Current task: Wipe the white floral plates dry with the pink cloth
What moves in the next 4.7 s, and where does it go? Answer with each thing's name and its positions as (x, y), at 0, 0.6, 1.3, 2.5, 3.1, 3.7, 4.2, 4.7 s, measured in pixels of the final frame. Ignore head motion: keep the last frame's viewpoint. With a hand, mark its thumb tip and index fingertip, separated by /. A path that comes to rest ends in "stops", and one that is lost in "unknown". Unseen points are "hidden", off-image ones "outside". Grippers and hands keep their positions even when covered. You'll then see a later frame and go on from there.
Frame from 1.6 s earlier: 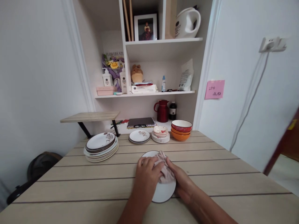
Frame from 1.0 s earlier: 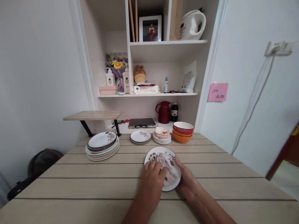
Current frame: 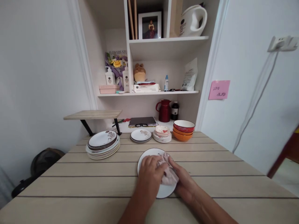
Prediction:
white floral plate: (157, 173) (162, 170) (161, 169) (156, 161) (151, 166) (156, 157) (158, 156) (150, 169)
pink cloth: (168, 171) (174, 179) (160, 165) (166, 165) (161, 164) (161, 173) (149, 163) (159, 167)
left hand: (161, 168)/(166, 163) (171, 180)/(177, 173) (152, 167)/(156, 157) (160, 175)/(166, 165) (153, 166)/(159, 152) (154, 170)/(166, 167) (143, 164)/(153, 160) (155, 166)/(165, 159)
right hand: (166, 157)/(157, 161) (170, 157)/(162, 162) (170, 156)/(161, 158) (164, 148)/(155, 154) (162, 148)/(151, 153) (168, 144)/(155, 148) (171, 143)/(159, 145) (161, 149)/(149, 156)

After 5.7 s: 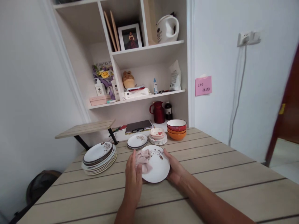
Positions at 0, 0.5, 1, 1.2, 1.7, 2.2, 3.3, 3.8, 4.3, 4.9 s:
white floral plate: (153, 164) (154, 168) (151, 174) (152, 173) (152, 173) (154, 166) (152, 173) (153, 169) (155, 168) (152, 171)
pink cloth: (143, 161) (149, 166) (160, 174) (151, 166) (162, 174) (150, 169) (157, 173) (145, 167) (149, 168) (162, 175)
left hand: (139, 165)/(135, 151) (144, 172)/(148, 165) (150, 176)/(160, 169) (144, 170)/(149, 161) (154, 177)/(162, 168) (146, 174)/(148, 165) (150, 175)/(153, 164) (140, 171)/(142, 163) (144, 173)/(146, 164) (156, 178)/(160, 168)
right hand: (162, 149)/(153, 154) (161, 149)/(153, 156) (157, 152)/(150, 162) (157, 152)/(149, 159) (158, 152)/(151, 161) (161, 150)/(153, 155) (158, 152)/(150, 160) (160, 152)/(153, 156) (161, 151)/(154, 155) (158, 152)/(152, 160)

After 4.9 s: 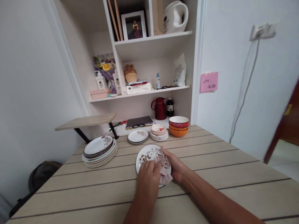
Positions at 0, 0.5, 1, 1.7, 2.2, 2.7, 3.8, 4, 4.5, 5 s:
white floral plate: (153, 166) (155, 162) (153, 172) (152, 169) (158, 157) (148, 161) (156, 176) (155, 176) (155, 175) (154, 173)
pink cloth: (163, 170) (148, 162) (157, 166) (160, 168) (162, 160) (152, 162) (149, 162) (150, 163) (148, 162) (147, 166)
left hand: (156, 172)/(161, 163) (143, 166)/(143, 164) (148, 167)/(149, 158) (152, 164)/(148, 153) (135, 154)/(138, 148) (137, 157)/(145, 153) (143, 158)/(155, 157) stops
right hand: (160, 148)/(153, 155) (162, 146)/(155, 151) (157, 150)/(149, 159) (158, 150)/(151, 156) (164, 145)/(156, 149) (166, 145)/(167, 138) (155, 159)/(149, 154) (155, 159)/(149, 155) (153, 168)/(147, 161) (156, 171)/(144, 165)

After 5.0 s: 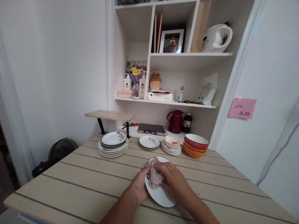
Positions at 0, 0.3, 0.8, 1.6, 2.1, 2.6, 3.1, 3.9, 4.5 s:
white floral plate: (162, 182) (164, 185) (157, 174) (162, 181) (162, 180) (162, 179) (162, 180) (164, 181) (164, 182)
pink cloth: (156, 173) (160, 167) (160, 173) (161, 165) (153, 174) (169, 175) (156, 177) (160, 168) (159, 179)
left hand: (152, 163)/(164, 167) (153, 164)/(165, 169) (146, 159)/(158, 160) (150, 161)/(162, 165) stops
right hand: (164, 181)/(153, 170) (167, 173)/(158, 165) (166, 177)/(162, 175) (167, 170)/(161, 164) (157, 183)/(148, 173) (170, 175)/(168, 173) (156, 174)/(154, 172) (159, 165)/(159, 160) (156, 174)/(156, 170)

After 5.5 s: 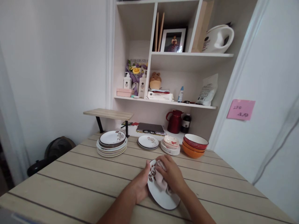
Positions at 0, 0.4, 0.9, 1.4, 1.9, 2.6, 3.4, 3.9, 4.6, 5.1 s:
pink cloth: (162, 178) (165, 198) (167, 187) (159, 188) (156, 180) (161, 190) (163, 198) (168, 185) (165, 178) (163, 191)
left hand: (151, 161)/(165, 166) (151, 162)/(165, 168) (152, 163)/(164, 167) (151, 161)/(164, 168) (151, 161)/(164, 167) (149, 160)/(164, 167) (151, 161)/(165, 169) (152, 162)/(165, 169) (154, 163)/(164, 168) (156, 166)/(160, 167)
right hand: (159, 167)/(157, 163) (162, 178)/(158, 179) (164, 165)/(163, 167) (155, 167)/(153, 162) (156, 178)/(150, 167) (159, 183)/(156, 176) (158, 188)/(156, 181) (166, 174)/(167, 172) (165, 167)/(166, 166) (160, 175)/(158, 172)

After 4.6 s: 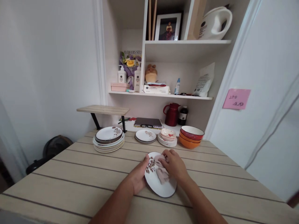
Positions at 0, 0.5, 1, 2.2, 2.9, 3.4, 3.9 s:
white floral plate: (160, 175) (157, 171) (158, 172) (163, 160) (161, 161) (154, 152) (148, 151)
pink cloth: (162, 169) (159, 181) (179, 163) (192, 166) (192, 166) (174, 163) (174, 177)
left hand: (151, 156)/(161, 160) (153, 159)/(157, 159) (153, 162)/(156, 160) (147, 159)/(146, 145) (159, 179)/(166, 162) (155, 160)/(151, 152) (147, 153)/(143, 145)
right hand: (162, 159)/(163, 158) (157, 167)/(155, 164) (185, 154)/(183, 148) (171, 156)/(171, 149) (174, 151)/(169, 149) (169, 160)/(170, 160) (178, 154)/(176, 154)

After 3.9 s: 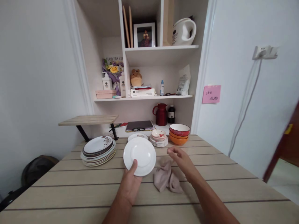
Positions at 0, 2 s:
pink cloth: (166, 178) (139, 170)
right hand: (168, 155)/(167, 155) (142, 169)/(134, 158)

